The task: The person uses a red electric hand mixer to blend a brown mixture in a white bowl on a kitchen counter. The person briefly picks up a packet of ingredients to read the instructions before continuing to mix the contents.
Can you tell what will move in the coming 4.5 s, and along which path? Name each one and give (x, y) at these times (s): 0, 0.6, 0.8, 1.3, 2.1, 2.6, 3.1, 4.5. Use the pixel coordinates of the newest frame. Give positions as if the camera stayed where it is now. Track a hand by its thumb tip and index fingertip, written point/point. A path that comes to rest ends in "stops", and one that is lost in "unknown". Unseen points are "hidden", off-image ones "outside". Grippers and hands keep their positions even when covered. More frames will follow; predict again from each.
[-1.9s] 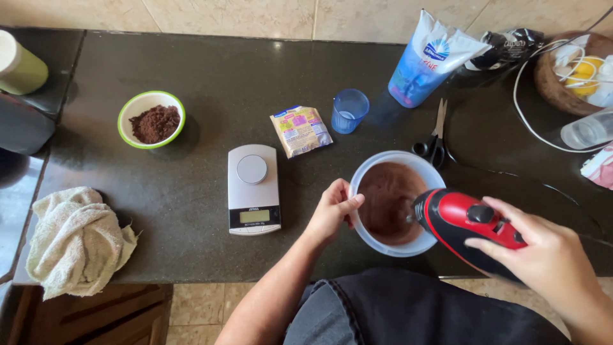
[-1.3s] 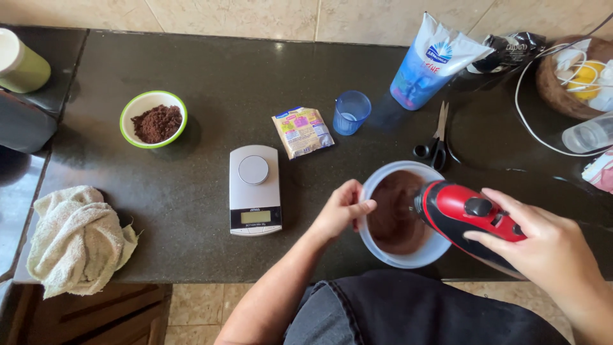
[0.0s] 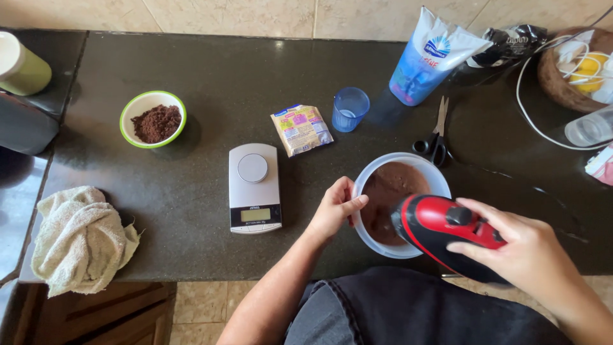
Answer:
red and black electric hand mixer: (448, 232) (441, 216) (419, 199) (427, 216) (433, 220) (434, 217) (433, 209) (445, 213)
white plastic mixing bowl with brown mixture: (401, 205) (389, 190) (405, 191) (397, 190) (405, 204) (411, 208) (409, 208) (403, 203)
left hand: (367, 198)/(352, 199) (356, 197)/(344, 202) (379, 230)/(379, 236) (352, 199)/(367, 215) (359, 207)/(359, 220) (366, 220)/(364, 228) (376, 212)/(365, 216) (369, 204)/(357, 209)
right hand: (456, 252)/(463, 202) (447, 233)/(450, 187) (425, 219)/(438, 171) (432, 234)/(441, 187) (437, 238)/(445, 190) (439, 238)/(450, 188) (436, 229)/(447, 180) (452, 229)/(458, 183)

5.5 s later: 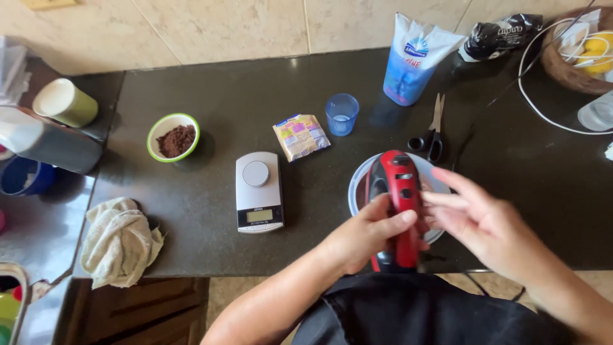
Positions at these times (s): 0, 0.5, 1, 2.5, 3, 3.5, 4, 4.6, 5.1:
red and black electric hand mixer: (395, 206) (384, 209) (395, 202) (392, 202) (369, 222) (374, 232) (387, 220) (396, 218) (391, 207)
white plastic mixing bowl with brown mixture: (397, 201) (387, 206) (385, 210) (389, 208) (385, 209) (386, 208) (386, 208) (380, 210) (380, 216)
left hand: (412, 215)/(418, 200) (401, 235)/(370, 218) (393, 224)/(372, 215) (386, 218)/(370, 209) (369, 239)/(348, 229) (370, 248)/(350, 235) (383, 237)/(363, 228) (389, 235)/(372, 227) (387, 220)/(368, 212)
right hand: (442, 216)/(433, 171) (421, 188)/(421, 183) (422, 202)/(428, 208) (424, 213)/(434, 216) (420, 213)/(431, 217) (419, 211)/(431, 216) (420, 211)/(433, 215) (409, 184)/(403, 180) (416, 216)/(418, 218)

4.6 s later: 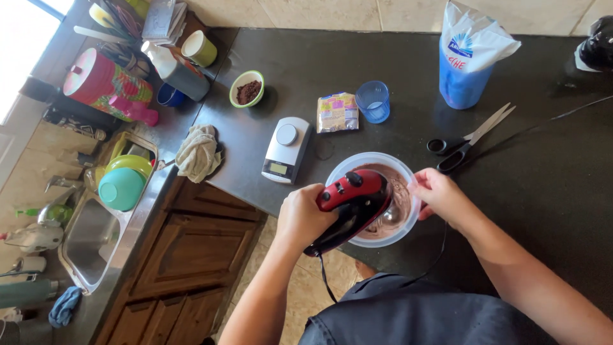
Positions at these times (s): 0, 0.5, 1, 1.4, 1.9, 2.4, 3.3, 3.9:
red and black electric hand mixer: (351, 205) (349, 194) (322, 201) (335, 202) (340, 203) (331, 197) (386, 199) (379, 216)
white plastic mixing bowl with brown mixture: (373, 199) (366, 203) (367, 202) (367, 202) (367, 202) (368, 202) (332, 211) (372, 203)
left hand: (333, 214)/(327, 203) (337, 202)/(329, 191) (313, 211)/(305, 199) (322, 211)/(315, 199) (328, 213)/(317, 200) (335, 201)/(320, 197) (313, 185)/(331, 188) (344, 195)/(339, 193)
right hand: (408, 186)/(410, 182) (396, 217)/(403, 221) (396, 214)/(404, 221) (396, 215)/(404, 221) (396, 216)/(405, 222) (397, 216)/(405, 219) (400, 210)/(402, 178) (381, 228)/(393, 188)

